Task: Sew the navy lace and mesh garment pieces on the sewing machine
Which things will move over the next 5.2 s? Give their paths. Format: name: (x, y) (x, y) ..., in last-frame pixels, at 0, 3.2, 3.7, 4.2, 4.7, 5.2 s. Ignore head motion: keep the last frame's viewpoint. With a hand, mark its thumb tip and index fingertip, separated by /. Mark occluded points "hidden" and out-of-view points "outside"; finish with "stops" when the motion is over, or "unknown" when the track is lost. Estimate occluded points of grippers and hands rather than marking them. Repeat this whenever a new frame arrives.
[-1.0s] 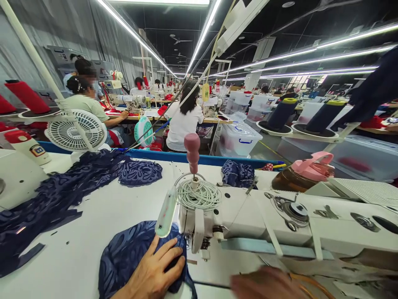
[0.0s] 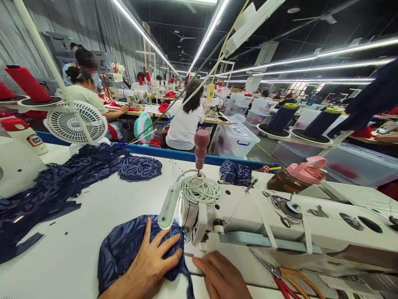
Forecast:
navy lace and mesh garment piece: (131, 243) (130, 243) (130, 243) (131, 242) (132, 237) (134, 236)
left hand: (170, 261)/(181, 251) (156, 266)/(183, 244) (162, 262)/(184, 243) (159, 264)/(184, 243) (159, 258)/(183, 238) (170, 247)/(181, 249)

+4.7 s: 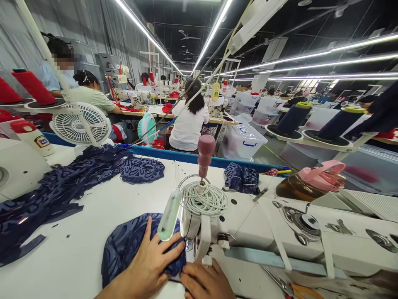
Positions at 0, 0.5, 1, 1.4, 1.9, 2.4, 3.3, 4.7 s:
navy lace and mesh garment piece: (132, 243) (134, 241) (137, 238) (137, 237) (139, 234) (142, 232) (143, 231) (144, 224)
left hand: (160, 264)/(185, 245) (171, 255)/(182, 258) (176, 252)/(184, 255) (173, 255)/(185, 257) (175, 254)/(187, 251) (172, 260)/(178, 254) (178, 263)/(186, 262) (181, 253)/(187, 249)
right hand: (186, 284)/(183, 276) (189, 277)/(186, 280) (189, 274)/(183, 272) (189, 278)/(185, 283) (188, 274)/(182, 274) (188, 283)/(181, 279) (185, 282)/(181, 286) (185, 270)/(182, 261)

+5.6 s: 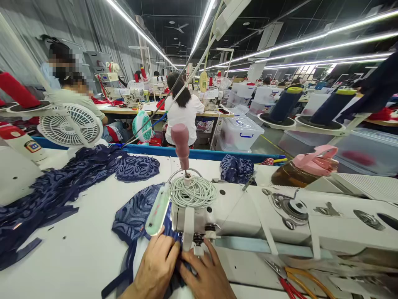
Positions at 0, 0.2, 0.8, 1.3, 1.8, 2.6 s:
left hand: (174, 247)/(180, 241) (171, 248)/(177, 242) (173, 255)/(181, 251) (167, 250)/(178, 250) unknown
right hand: (182, 268)/(178, 260) (179, 270)/(176, 259) (183, 268)/(178, 272) (178, 268)/(174, 269) (185, 262)/(178, 260) (191, 259)/(181, 244)

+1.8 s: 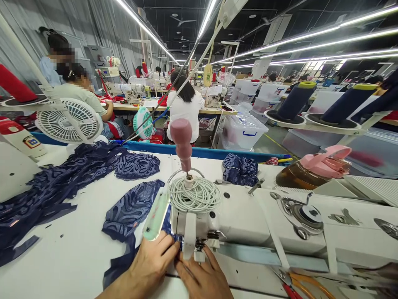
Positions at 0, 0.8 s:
right hand: (185, 267)/(178, 265) (191, 263)/(181, 247)

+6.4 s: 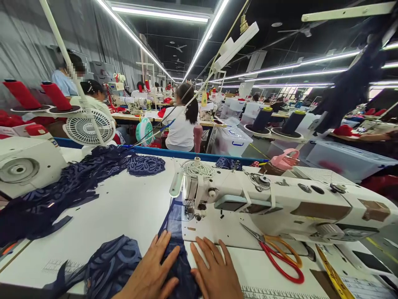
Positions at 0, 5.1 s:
navy lace and mesh garment piece: (129, 267) (159, 194)
left hand: (168, 270)/(179, 248) (189, 238)/(192, 199)
right hand: (194, 263)/(190, 244) (192, 233)/(185, 236)

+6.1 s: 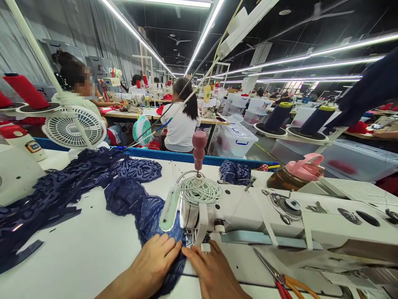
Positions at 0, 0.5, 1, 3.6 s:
navy lace and mesh garment piece: (150, 220) (150, 219) (151, 215) outside
left hand: (170, 253)/(181, 247) (166, 255)/(183, 243) (168, 250)/(186, 236) outside
right hand: (195, 268)/(183, 252) (199, 260)/(187, 243) (188, 261)/(182, 257) outside

